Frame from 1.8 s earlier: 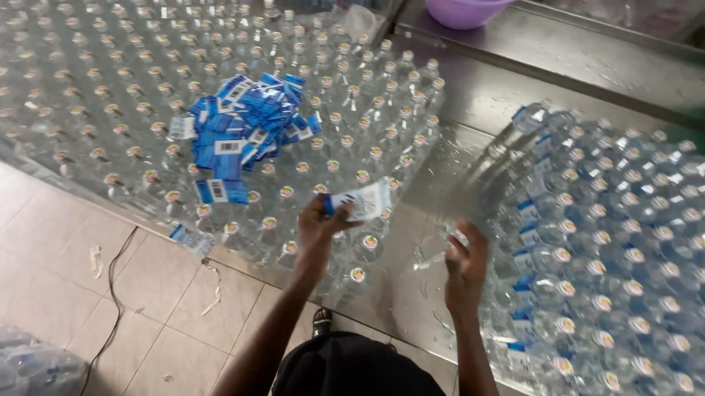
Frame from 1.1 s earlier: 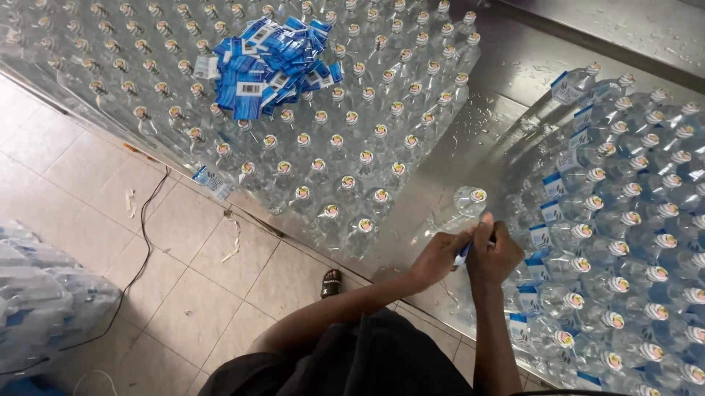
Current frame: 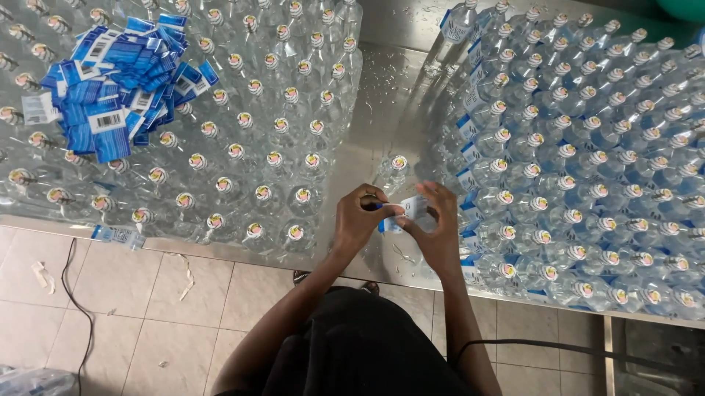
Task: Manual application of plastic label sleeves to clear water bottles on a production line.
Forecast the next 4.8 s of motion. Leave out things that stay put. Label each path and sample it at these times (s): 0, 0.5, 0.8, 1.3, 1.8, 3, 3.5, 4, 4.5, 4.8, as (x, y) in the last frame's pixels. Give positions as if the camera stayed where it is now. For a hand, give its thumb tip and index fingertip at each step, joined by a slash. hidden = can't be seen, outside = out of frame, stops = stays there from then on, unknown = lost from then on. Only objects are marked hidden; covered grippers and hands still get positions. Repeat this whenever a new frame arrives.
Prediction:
blue and white plastic label sleeve: (403, 213) (400, 205) (398, 201) (404, 167) (397, 166) (394, 173) stops
left hand: (399, 208)/(385, 202) (381, 184)/(390, 193) (396, 191)/(396, 184) (393, 150)/(395, 139) (388, 166)/(386, 153) (386, 156)/(392, 150) (379, 165)/(384, 153) (384, 161)/(385, 152) (383, 172)/(383, 152) (378, 178)/(380, 159)
right hand: (395, 220)/(412, 191) (418, 206)/(420, 202) (419, 203)/(415, 201) (431, 174)/(427, 169) (410, 173)/(407, 167) (409, 162)/(403, 152) (407, 162)/(399, 153) (410, 163)/(410, 152) (397, 175)/(414, 157) (402, 180)/(412, 160)

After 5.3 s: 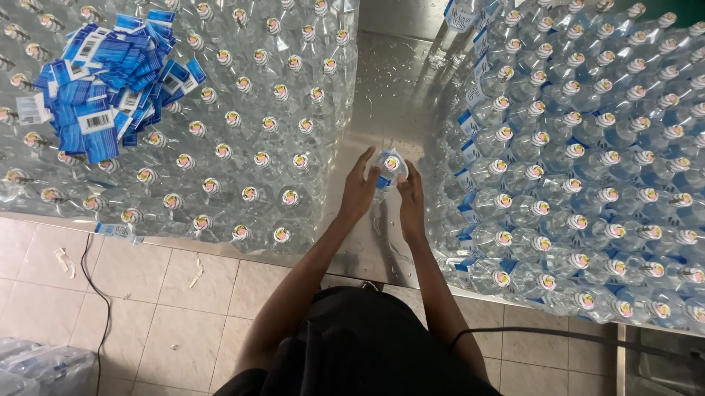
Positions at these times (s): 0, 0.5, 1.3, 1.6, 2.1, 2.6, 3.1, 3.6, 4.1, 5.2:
blue and white plastic label sleeve: (387, 176) (386, 174) (388, 181) (388, 183) (388, 184) (390, 184) (390, 185) (389, 186) (390, 185) (381, 190)
left hand: (376, 166)/(373, 147) (373, 166)/(377, 153) (375, 171)/(378, 159) (373, 179)/(377, 164) (373, 180)/(375, 161) (373, 183)/(378, 163) (371, 177)/(379, 164) (371, 171)/(378, 164) (371, 181)/(376, 166) (359, 184)/(359, 177)
right hand: (397, 175)/(408, 160) (388, 179)/(403, 160) (415, 191)/(420, 175) (410, 176)/(406, 163) (410, 179)/(406, 165) (412, 182)/(407, 168) (414, 178)/(406, 167) (413, 171)/(402, 164) (413, 183)/(406, 169) (369, 197)/(396, 184)

